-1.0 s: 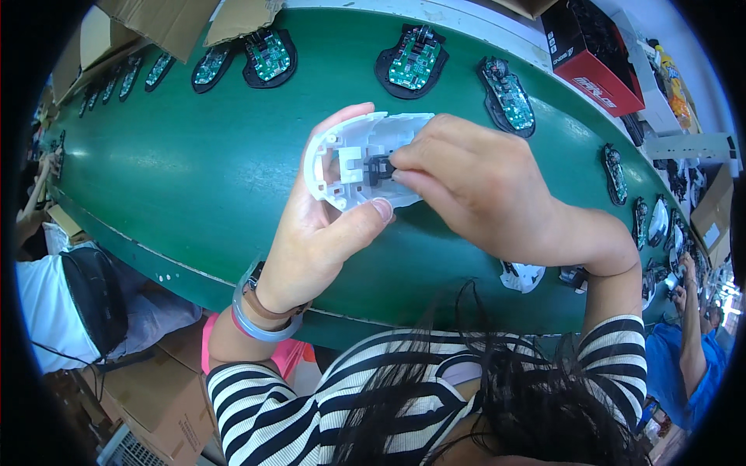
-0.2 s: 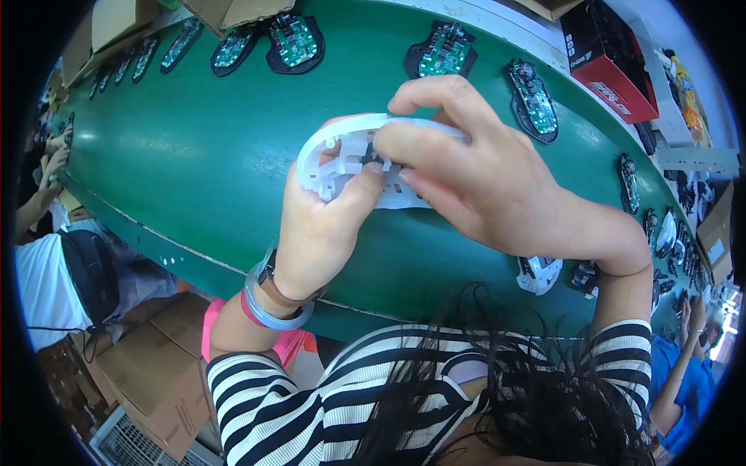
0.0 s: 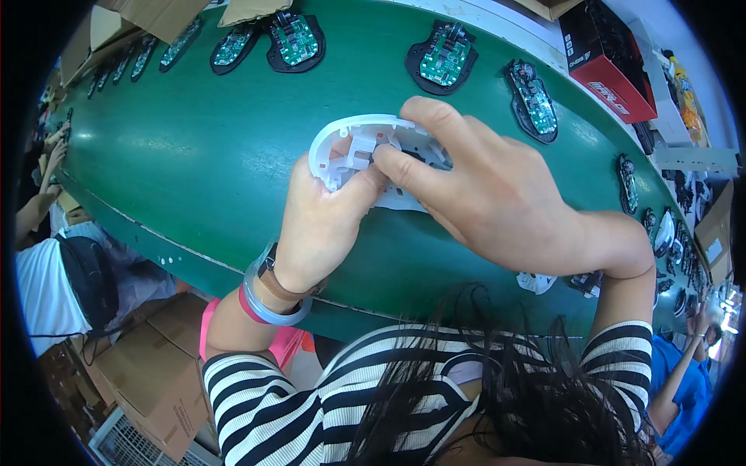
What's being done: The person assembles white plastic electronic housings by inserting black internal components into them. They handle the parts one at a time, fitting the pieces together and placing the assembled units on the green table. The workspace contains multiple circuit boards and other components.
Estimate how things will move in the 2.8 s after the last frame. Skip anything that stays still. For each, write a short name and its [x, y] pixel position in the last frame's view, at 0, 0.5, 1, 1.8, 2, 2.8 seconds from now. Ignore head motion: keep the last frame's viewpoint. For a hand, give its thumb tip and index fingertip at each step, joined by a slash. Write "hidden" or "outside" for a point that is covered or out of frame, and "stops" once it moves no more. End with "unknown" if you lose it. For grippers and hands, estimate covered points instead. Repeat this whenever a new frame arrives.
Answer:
white plastic mouse housing: [380, 161] [368, 154] [351, 135] [342, 106] [345, 115] [371, 129]
small black button insert: [375, 155] [367, 141] [318, 127] hidden hidden hidden
flat black plastic side piece: hidden hidden hidden [369, 116] [369, 131] hidden
left hand: [382, 166]/[393, 131] [352, 159]/[352, 112] [359, 183]/[352, 80] [386, 169]/[338, 69] [383, 182]/[343, 83] [374, 184]/[351, 68]
right hand: [432, 180]/[396, 156] [419, 199]/[402, 157] [586, 35]/[591, 25] [397, 121]/[385, 82] [392, 136]/[385, 108] [400, 170]/[402, 80]

